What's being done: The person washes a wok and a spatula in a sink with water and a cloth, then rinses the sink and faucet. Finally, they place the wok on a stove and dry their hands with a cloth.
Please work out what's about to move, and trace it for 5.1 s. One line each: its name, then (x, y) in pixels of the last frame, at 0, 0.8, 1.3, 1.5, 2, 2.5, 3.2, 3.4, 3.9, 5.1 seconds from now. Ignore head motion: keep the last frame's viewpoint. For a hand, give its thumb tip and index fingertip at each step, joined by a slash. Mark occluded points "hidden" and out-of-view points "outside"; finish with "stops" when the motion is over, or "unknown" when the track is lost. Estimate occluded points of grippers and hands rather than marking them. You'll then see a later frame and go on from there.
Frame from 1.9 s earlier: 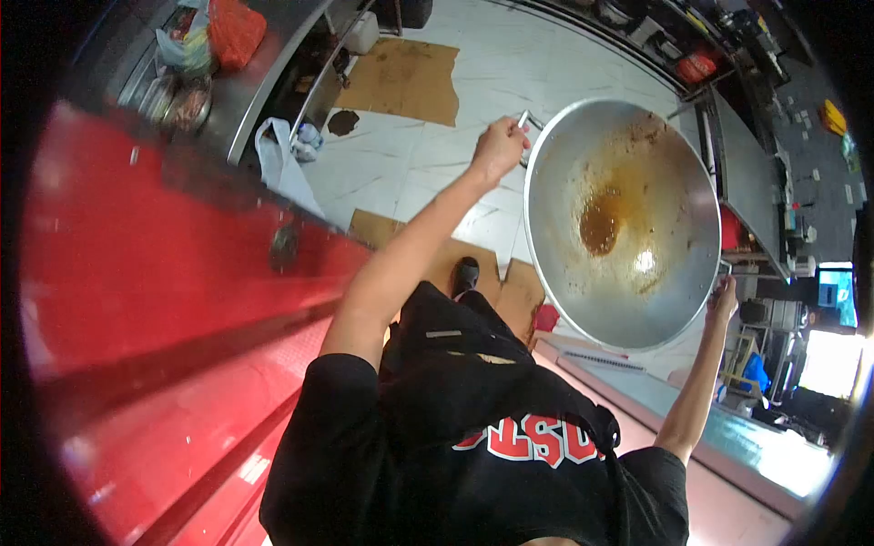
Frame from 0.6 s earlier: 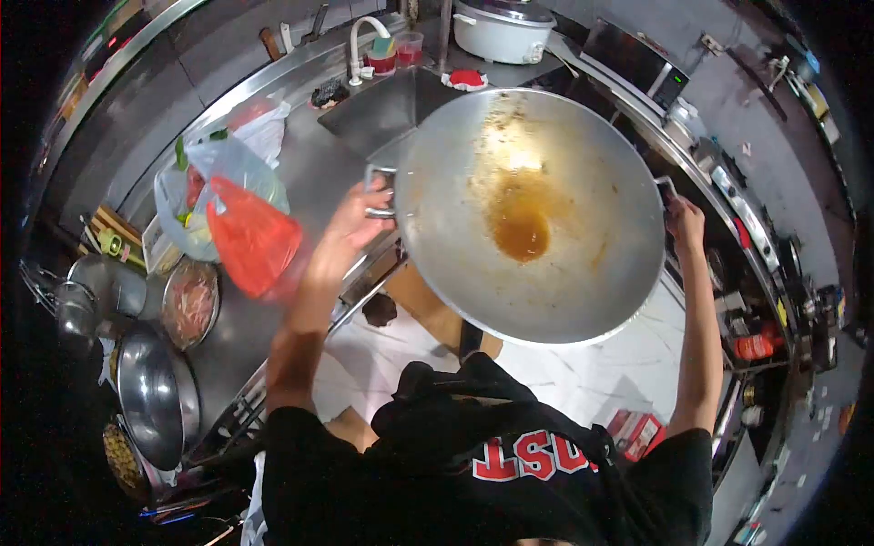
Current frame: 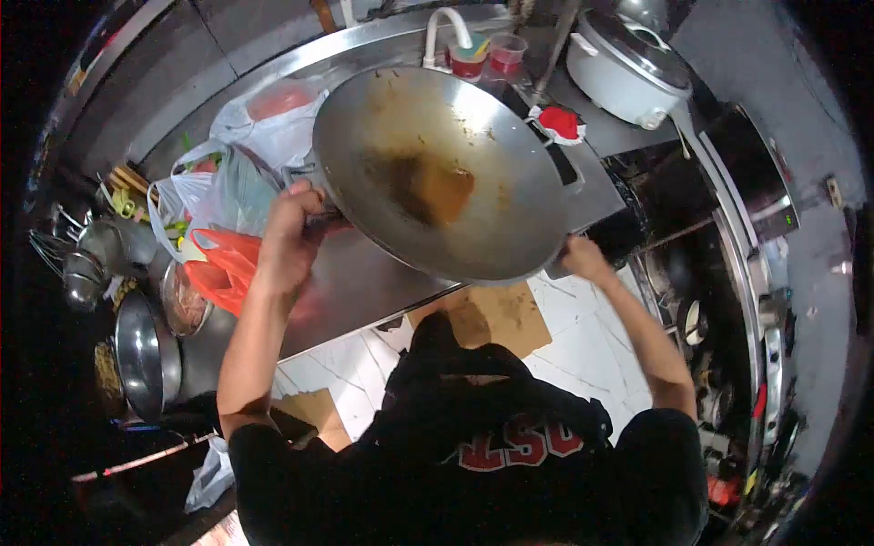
large two-handled metal wok: (440, 177) (454, 128) (484, 129) (482, 140) (469, 146) (464, 181) (459, 190) stops
metal spatula with dark wooden handle: hidden hidden hidden hidden (551, 102) (535, 91) (481, 176) (479, 174) (471, 155) (509, 162)
left hand: (321, 201)/(312, 197) (399, 123)/(404, 122) (462, 96)/(458, 97) (467, 108)/(463, 108) (445, 145)/(444, 143) (432, 201)/(436, 204) (467, 161)/(471, 160) (467, 155)/(470, 157) (462, 141)/(462, 138) (471, 154)/(467, 160)
right hand: (560, 253)/(563, 248) (439, 229)/(435, 219) (548, 149)/(533, 141) (591, 116)/(574, 105) (587, 71)/(575, 64) (554, 54)/(547, 51) (506, 138)/(500, 129) (446, 74)/(442, 77) (463, 124)/(468, 117) (528, 160)/(529, 164)

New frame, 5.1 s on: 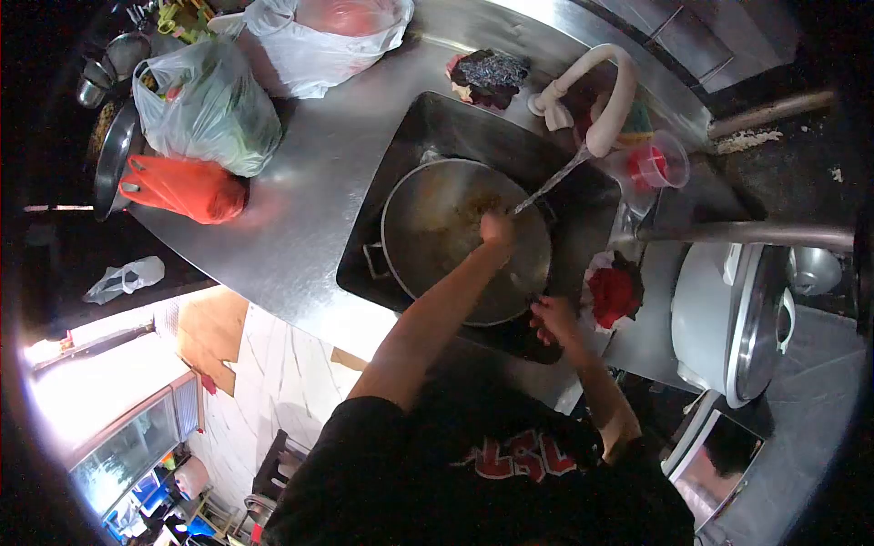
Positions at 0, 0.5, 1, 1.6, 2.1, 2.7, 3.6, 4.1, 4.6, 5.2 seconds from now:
metal spatula with dark wooden handle: (519, 281) (476, 224) (490, 220) (516, 247) (511, 262) (522, 262) (441, 268) (443, 276) (450, 279) (469, 278)
yellow and green sponge: (636, 120) (636, 120) (636, 120) (636, 120) (636, 120) (636, 120) (636, 120) (621, 115) (547, 189) (512, 203)
left hand: (512, 219)/(506, 217) (469, 251)/(467, 242) (436, 239)/(432, 228) (476, 236)/(477, 226) (500, 193)/(497, 193) (520, 183)/(514, 194) (475, 221)/(475, 223) (467, 223)/(476, 240) (486, 235)/(495, 235) (497, 254)/(501, 251)
right hand: (534, 302)/(535, 301) (489, 217)/(489, 227) (508, 228)/(510, 222) (527, 277)/(527, 270) (517, 319)/(522, 301) (550, 298)/(521, 298) (576, 116)/(582, 113) (616, 121)/(611, 106) (533, 200)/(539, 178) (503, 204)/(504, 198)

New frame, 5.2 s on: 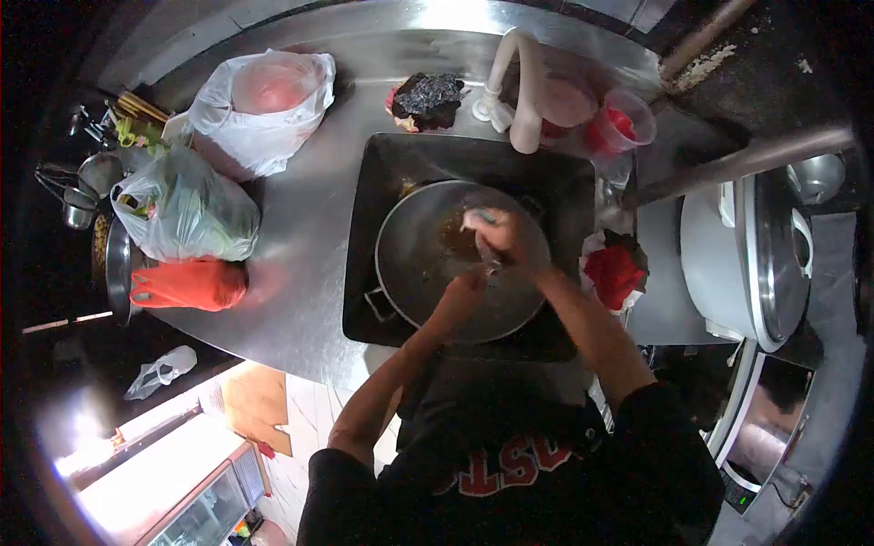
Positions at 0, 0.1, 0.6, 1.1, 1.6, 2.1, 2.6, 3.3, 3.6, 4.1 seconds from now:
metal spatula with dark wooden handle: (462, 300) (466, 293) (467, 283) (469, 278) (458, 277) (463, 282) (456, 292) (451, 279) (452, 269) (480, 227)
yellow and green sponge: (478, 218) (485, 212) (481, 210) (478, 192) (522, 197) (497, 194) (458, 262) (574, 91) (550, 93) (550, 93)
left hand: (482, 271)/(487, 266) (483, 274)/(488, 271) (473, 307)/(466, 290) (463, 320)/(449, 303) (445, 330)/(443, 311) (453, 331)/(463, 318) (454, 320)/(458, 313) (451, 283)/(462, 290) (465, 261)/(474, 259) (496, 221)/(498, 220)
right hand: (469, 223)/(471, 216) (479, 206)/(480, 213) (475, 225)/(472, 220) (472, 194)/(476, 189) (533, 170)/(516, 177) (494, 200)/(490, 187) (454, 271)/(446, 261) (556, 78)/(563, 65) (496, 111)/(492, 114) (467, 202)/(471, 210)

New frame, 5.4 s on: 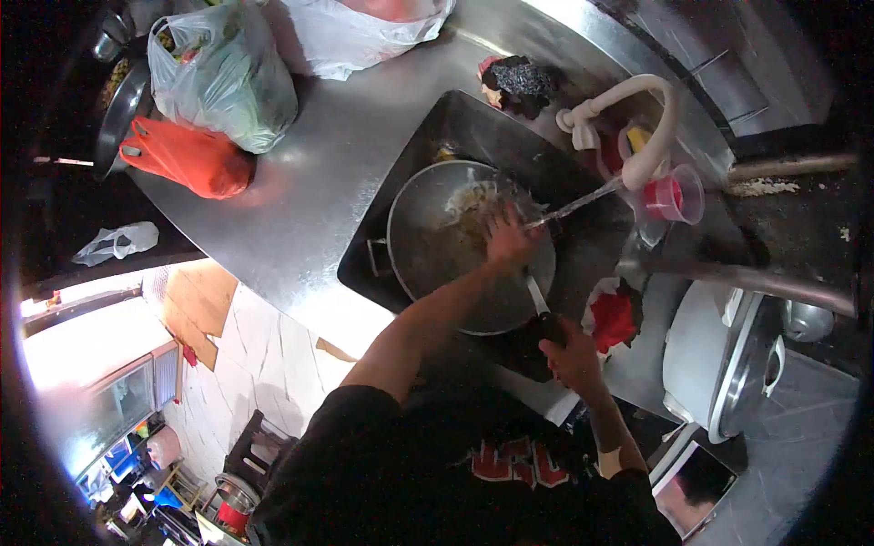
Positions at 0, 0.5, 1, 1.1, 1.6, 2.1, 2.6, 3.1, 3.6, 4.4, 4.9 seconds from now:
metal spatula with dark wooden handle: (534, 291) (539, 290) (540, 280) (544, 259) (564, 236) (540, 263) (554, 289) (543, 280) (532, 268) (516, 228) (443, 246)
left hand: (526, 220)/(508, 199) (517, 210)/(517, 207) (522, 239)/(514, 235) (530, 211)/(530, 209) (521, 177)/(533, 178) (519, 202)/(522, 200) (530, 224)/(518, 218) (518, 209)/(522, 209) (519, 213)/(523, 211) (530, 209)/(538, 214) (460, 269)/(454, 258)
right hand: (545, 347)/(552, 321) (545, 354)/(559, 317) (536, 348)/(553, 312) (541, 316)/(550, 294) (524, 172)/(524, 180) (554, 292)/(552, 293) (570, 347)/(575, 324) (562, 362)/(566, 329) (546, 352)/(559, 321) (530, 224)/(522, 229) (525, 210)/(516, 206)

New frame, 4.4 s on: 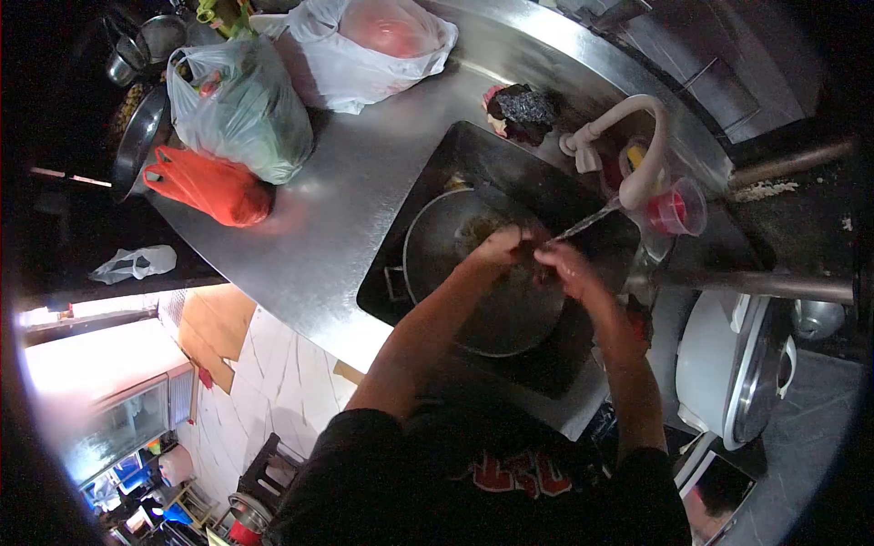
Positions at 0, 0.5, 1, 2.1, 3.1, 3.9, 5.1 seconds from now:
large two-handled metal wok: (483, 272) (483, 272) (483, 272) (483, 272) (477, 264) (478, 265) (463, 261)
metal spatula with dark wooden handle: (526, 251) (456, 272) (438, 257) (336, 96) (329, 101) stops
left hand: (537, 233)/(546, 237) (473, 293)/(467, 283) (416, 279)/(424, 253) (335, 158)/(329, 131) (405, 271)/(410, 264) (421, 276)/(422, 280) (403, 259)/(406, 254)
right hand: (538, 247)/(531, 252) (533, 234)/(525, 230) (581, 180)/(592, 171) (537, 103)/(525, 85) (447, 274)/(450, 254) (501, 247)/(507, 229) (481, 322)/(478, 312)

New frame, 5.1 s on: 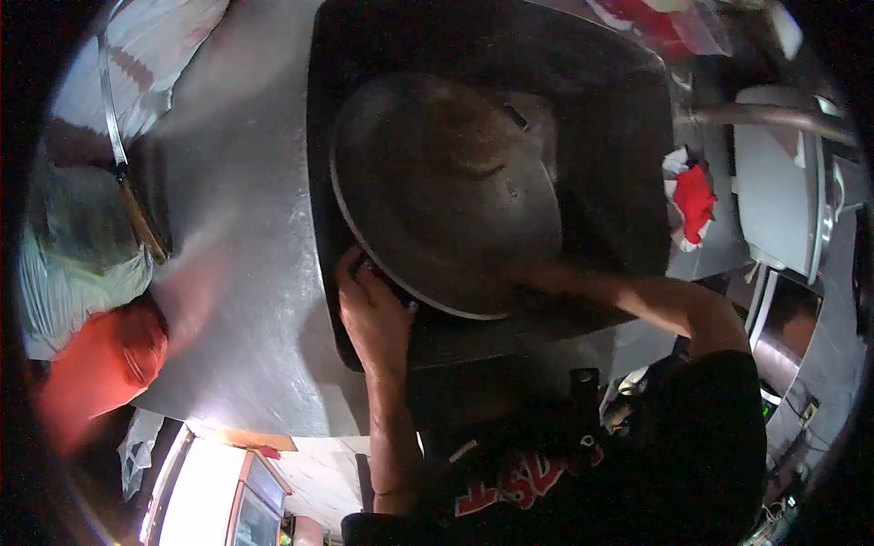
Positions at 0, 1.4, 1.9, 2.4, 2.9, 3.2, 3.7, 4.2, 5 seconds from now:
large two-handled metal wok: (445, 197) (423, 182) (432, 174) (437, 164) (433, 173) (426, 176) (436, 197) (503, 204) (457, 174)
left hand: (366, 265)/(364, 248) (359, 268)/(362, 247) (368, 270)/(364, 247) (383, 268)/(370, 243) (373, 273)/(367, 250) (370, 276)/(367, 255) (369, 266)/(367, 246) (409, 250)/(411, 226) (375, 272)/(365, 236)
right hand: (506, 256)/(493, 243) (497, 208)/(488, 196) (402, 217)/(392, 198) (351, 162)/(344, 137) (416, 253)/(403, 226) (428, 160)/(420, 142) (462, 227)/(457, 213) (513, 295)/(503, 275) (453, 236)/(436, 218)

